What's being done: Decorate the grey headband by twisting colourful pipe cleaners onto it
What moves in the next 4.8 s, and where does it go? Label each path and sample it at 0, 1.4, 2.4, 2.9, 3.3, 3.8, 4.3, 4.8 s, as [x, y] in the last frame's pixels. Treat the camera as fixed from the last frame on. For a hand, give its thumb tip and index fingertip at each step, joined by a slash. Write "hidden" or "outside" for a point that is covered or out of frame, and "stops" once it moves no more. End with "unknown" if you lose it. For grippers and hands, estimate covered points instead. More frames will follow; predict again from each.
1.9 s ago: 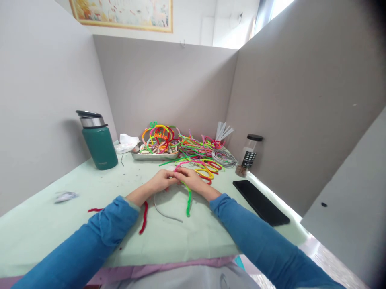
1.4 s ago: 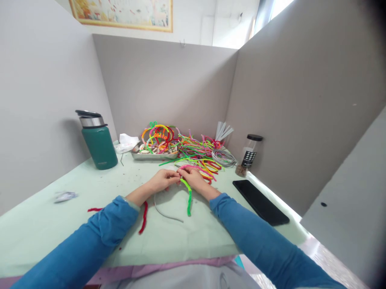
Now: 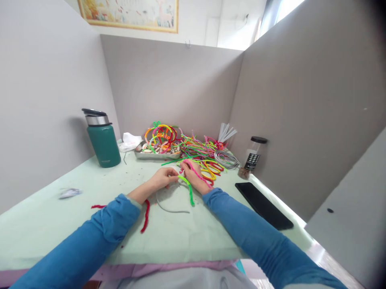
pink pipe cleaner: [194, 170] [194, 175] [195, 174] [192, 183] [189, 191] [194, 166] [198, 160] [194, 165]
left hand: [181, 178]/[179, 179] [181, 174]/[177, 177] [179, 170]/[177, 174] [179, 175]/[177, 178] [178, 177]/[177, 180] [177, 171]/[174, 171] [182, 179]/[179, 181] [181, 172]/[177, 176]
right hand: [182, 163]/[183, 168] [180, 167]/[178, 169] [179, 167]/[178, 170] [178, 169]/[175, 170] [176, 173]/[174, 175] [179, 167]/[178, 169] [185, 161]/[184, 165] [180, 164]/[179, 168]

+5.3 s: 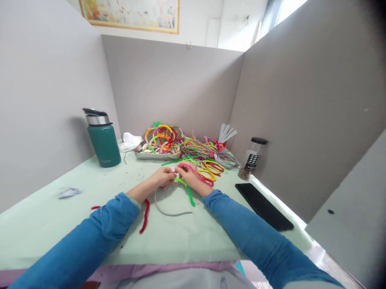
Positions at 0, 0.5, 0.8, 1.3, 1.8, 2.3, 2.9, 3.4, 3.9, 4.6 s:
grey headband partly wrapped in green: [173, 181] [173, 180] [173, 180] [173, 179] [174, 179] [173, 179] [175, 175] [176, 173] [175, 172] [172, 172]
left hand: [179, 175]/[174, 178] [180, 175]/[175, 179] [177, 177]/[175, 177] [179, 173]/[173, 178] [180, 175]/[175, 178] [180, 175]/[174, 180] [180, 173]/[175, 178] [179, 171]/[178, 169] [178, 170]/[177, 172] [175, 169]/[172, 174]

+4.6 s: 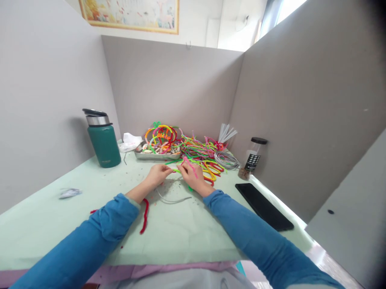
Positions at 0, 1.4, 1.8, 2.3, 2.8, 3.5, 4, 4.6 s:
pink pipe cleaner: [191, 165] [196, 171] [196, 172] [187, 175] [194, 178] [190, 165] [189, 159] [187, 155]
right hand: [179, 167]/[181, 172] [173, 177]/[176, 179] [172, 179]/[175, 182] [182, 162]/[179, 173] [180, 166]/[176, 168] [175, 173]/[174, 173] [175, 171]/[174, 172] [175, 170]/[176, 176]

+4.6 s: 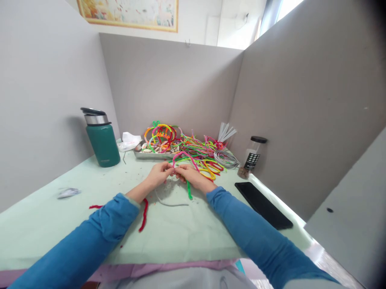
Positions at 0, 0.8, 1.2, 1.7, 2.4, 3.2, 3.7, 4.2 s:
pink pipe cleaner: [186, 154] [186, 155] [189, 158] [191, 159] [188, 159] [188, 163] stops

